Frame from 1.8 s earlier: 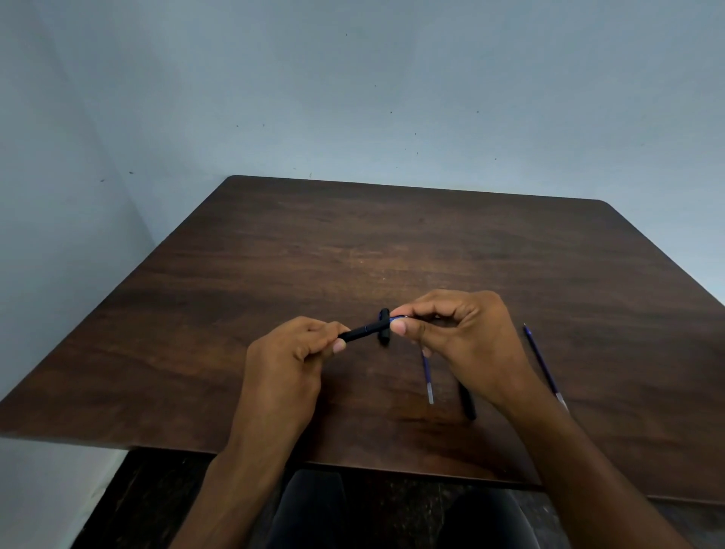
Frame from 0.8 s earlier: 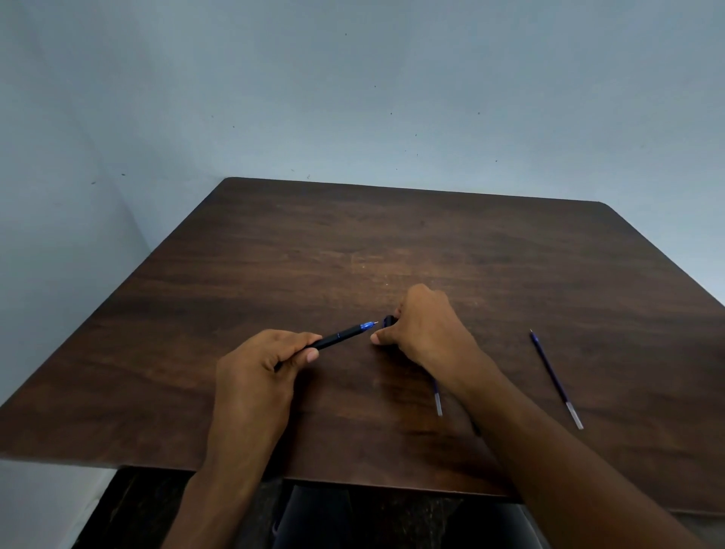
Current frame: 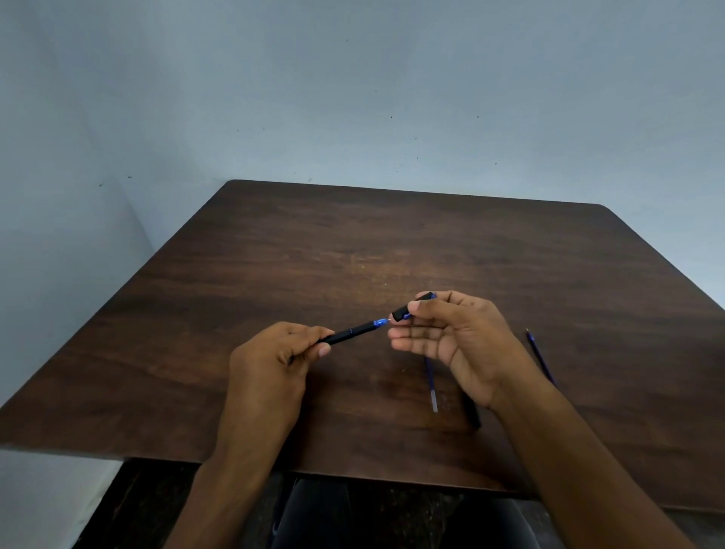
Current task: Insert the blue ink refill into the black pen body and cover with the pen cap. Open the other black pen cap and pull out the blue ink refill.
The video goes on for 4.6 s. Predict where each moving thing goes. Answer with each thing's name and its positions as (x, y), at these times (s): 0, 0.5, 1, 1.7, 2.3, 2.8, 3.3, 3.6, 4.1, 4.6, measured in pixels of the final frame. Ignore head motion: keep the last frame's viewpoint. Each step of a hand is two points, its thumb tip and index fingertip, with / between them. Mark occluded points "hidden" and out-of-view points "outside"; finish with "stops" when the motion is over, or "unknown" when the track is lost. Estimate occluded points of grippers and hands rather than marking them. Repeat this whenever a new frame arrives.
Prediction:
black pen body: (338, 337) (342, 337) (338, 336) (342, 337) (348, 344) (363, 347) (353, 343) (351, 354) (353, 351) (359, 363)
black pen cap with blue clip: (412, 307) (412, 310) (395, 313) (383, 318) (386, 318) (382, 311) (364, 314) (360, 332) (356, 326) (363, 325)
left hand: (323, 348)/(332, 328) (328, 346)/(336, 327) (328, 344)/(337, 326) (333, 343)/(341, 324) (339, 353)/(347, 335) (377, 351)/(361, 351) (370, 344)/(354, 363) (367, 352)/(340, 378) (372, 346)/(337, 371) (371, 327)/(351, 358)
right hand: (410, 309)/(405, 305) (409, 314)/(406, 306) (391, 321)/(391, 310) (387, 314)/(385, 319) (385, 312)/(380, 321) (382, 307)/(386, 313) (387, 311)/(385, 314) (394, 317)/(391, 319) (413, 312)/(411, 315) (453, 311)/(465, 328)

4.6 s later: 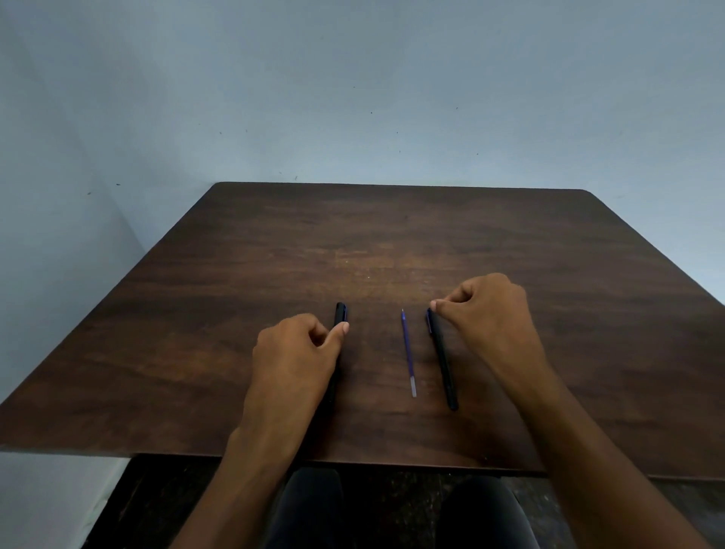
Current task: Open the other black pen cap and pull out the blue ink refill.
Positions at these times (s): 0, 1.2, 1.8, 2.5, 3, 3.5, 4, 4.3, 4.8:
black pen body: (338, 353) (352, 348) stops
black pen body: (445, 371) (522, 377) (530, 320) (505, 326) (535, 361) (548, 359) (583, 367) (596, 374) (588, 385)
black pen cap with blue clip: (433, 323) (446, 299) (454, 289) (444, 295) (445, 295) (451, 294) (442, 290) (446, 321) (439, 321)
black pen grip with blue tip: hidden hidden hidden hidden hidden hidden (482, 313) (494, 318) (490, 326)
left hand: (349, 318)/(331, 349) (457, 300)/(452, 305) (465, 293)/(464, 296) (448, 297)/(451, 301) (445, 294)/(446, 299) (447, 291)/(448, 295) (448, 287)/(433, 291) (451, 318)/(440, 319) (443, 313)/(429, 319)
right hand: (431, 299)/(443, 315) (451, 328)/(467, 349) (469, 302)/(457, 329) (459, 298)/(448, 317) (467, 312)/(451, 332) (477, 320)/(457, 333) (502, 331)/(482, 343) (515, 335)/(492, 348) (508, 341)/(485, 354)

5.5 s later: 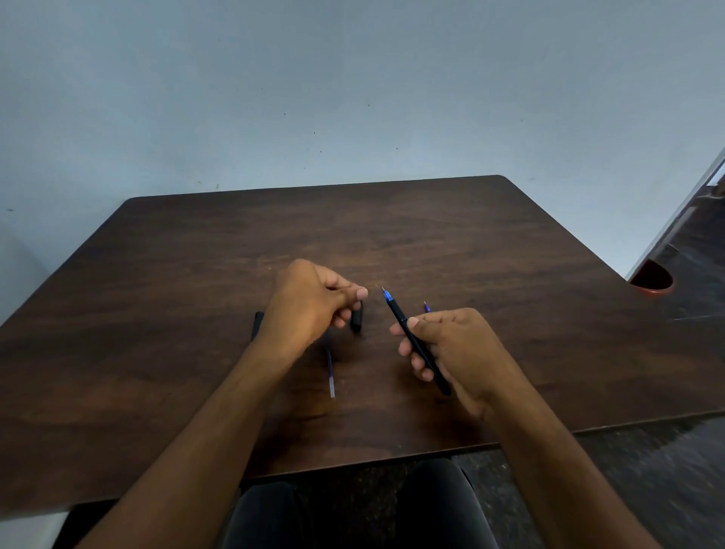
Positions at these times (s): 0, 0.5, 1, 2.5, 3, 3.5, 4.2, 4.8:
black pen body: (426, 354) (392, 355) (395, 348) (390, 347) (388, 348) (391, 346) (394, 347) (427, 364)
black pen grip with blue tip: (394, 307) (358, 301) (357, 296) (349, 295) (350, 292) (351, 290) (348, 289) (345, 285)
left hand: (364, 290)/(363, 293) (358, 299)/(370, 292) (361, 286)/(364, 288) (353, 288)/(365, 285) (355, 275)/(368, 289) (357, 284)/(361, 278) (361, 278)/(357, 284) (353, 272)/(348, 281)
right hand: (412, 322)/(392, 335) (376, 317)/(354, 333) (377, 312)/(359, 324) (371, 311)/(356, 319) (373, 309)/(359, 317) (374, 308)/(359, 315) (372, 306)/(363, 309) (398, 324)/(390, 334)

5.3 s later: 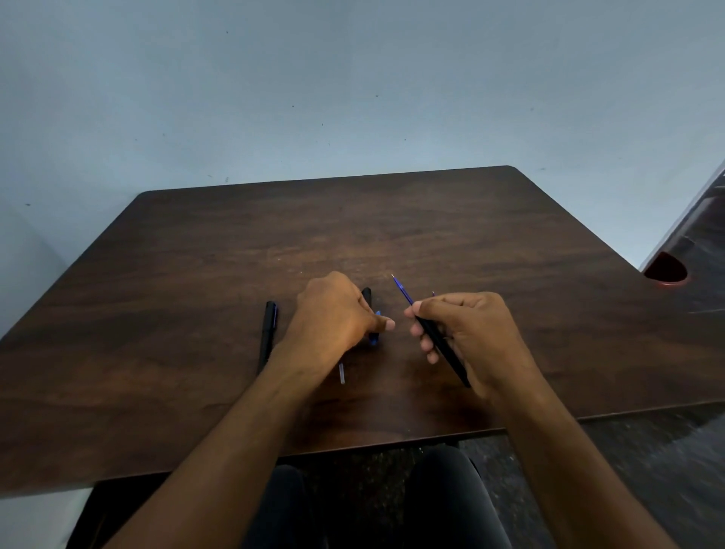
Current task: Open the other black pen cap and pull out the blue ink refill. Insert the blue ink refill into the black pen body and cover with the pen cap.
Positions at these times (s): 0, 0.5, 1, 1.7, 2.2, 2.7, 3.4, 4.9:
black pen body: (444, 349) (439, 350) (437, 351) (380, 335) (363, 319) (358, 317) (361, 316) (268, 322)
blue ink refill: (409, 299) (403, 301) (394, 303) (354, 277) (366, 280) (443, 275) (452, 331) (365, 332)
blue ink refill: (341, 371) (341, 371) (341, 371) (341, 371) (341, 371) (341, 371) (341, 371) (279, 347)
left hand: (393, 318)/(370, 319) (397, 335)/(355, 327) (387, 328)/(350, 329) (374, 301)/(355, 296) (379, 321)/(373, 304) (374, 318)/(368, 301) (376, 319)/(368, 301) (281, 322)/(275, 305)
right hand: (415, 305)/(406, 316) (411, 310)/(401, 320) (408, 309)/(398, 321) (394, 289)/(381, 292) (409, 280)/(397, 280) (455, 252)/(456, 265) (446, 310)/(459, 324) (337, 330)/(339, 323)

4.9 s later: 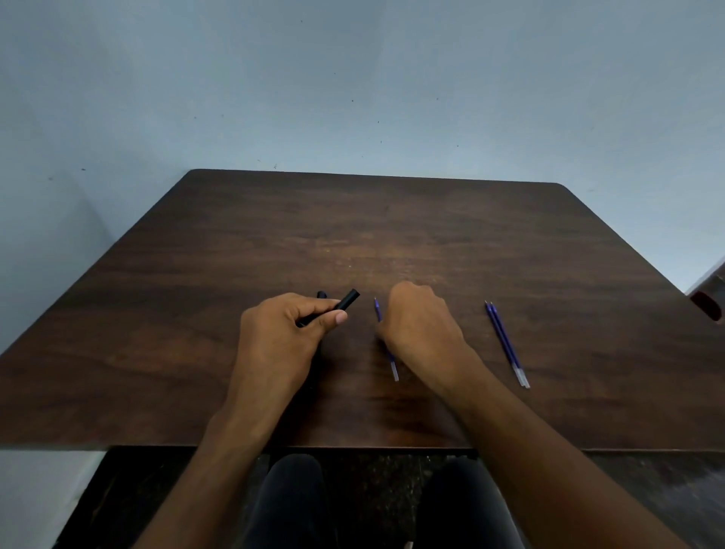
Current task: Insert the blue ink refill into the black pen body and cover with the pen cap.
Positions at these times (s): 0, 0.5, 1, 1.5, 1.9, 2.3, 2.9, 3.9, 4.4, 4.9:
black pen body: (331, 311) (332, 321) (342, 323) (345, 320) (344, 317) (344, 318) (346, 314) (349, 321) stops
black pen grip with blue tip: (422, 344) (422, 344) (422, 344) (422, 344) (422, 344) (422, 344) (422, 344) (427, 336) (448, 290) (445, 290)
blue ink refill: (385, 338) (395, 302) (418, 266) (406, 277) (384, 295) (380, 300) (382, 297) (391, 305) (394, 312) (397, 309)
left hand: (344, 313)/(338, 296) (342, 323)/(345, 305) (353, 326)/(357, 309) (357, 324)/(362, 306) (354, 322)/(359, 305) (355, 323)/(361, 306) (357, 320)/(363, 302) (359, 326)/(366, 306) (362, 336)/(371, 314) (363, 333)/(371, 313)
right hand: (387, 328)/(394, 321) (389, 289)/(399, 308) (419, 262)/(417, 276) (406, 277)/(403, 289) (377, 300)/(377, 307) (384, 298)/(383, 300) (400, 284)/(398, 293) (417, 332)/(437, 347) (444, 295)/(432, 296) (438, 295)/(425, 296)

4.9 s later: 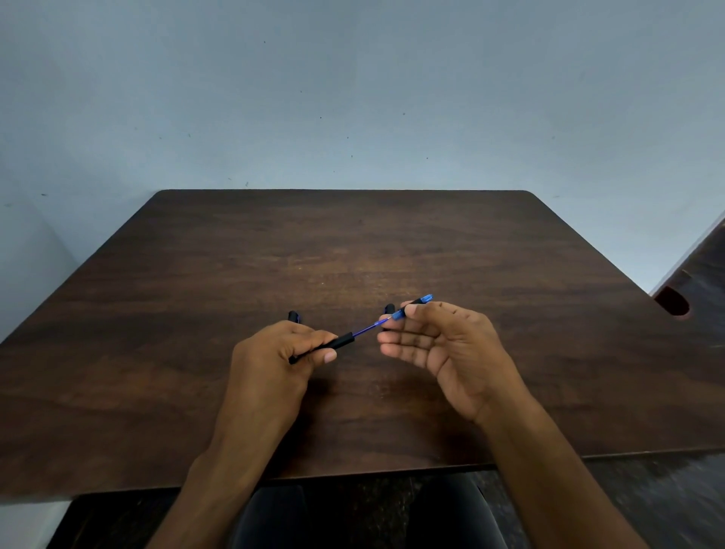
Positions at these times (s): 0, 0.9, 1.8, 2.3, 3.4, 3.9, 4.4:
black pen body: (322, 348) (331, 347) (334, 346) (337, 351) (334, 348) stops
black pen grip with blue tip: (412, 307) (382, 322) (385, 322) (383, 337) (378, 337) stops
left hand: (332, 356)/(340, 334) (340, 354)/(348, 333) (344, 352)/(354, 334) (349, 361)/(357, 339) (336, 352)/(346, 332) stops
right hand: (406, 312)/(394, 313) (379, 327)/(371, 325) (376, 328)/(373, 327) (374, 318)/(385, 350) (390, 328)/(393, 337) (383, 341)/(383, 318) (381, 334)/(389, 331)

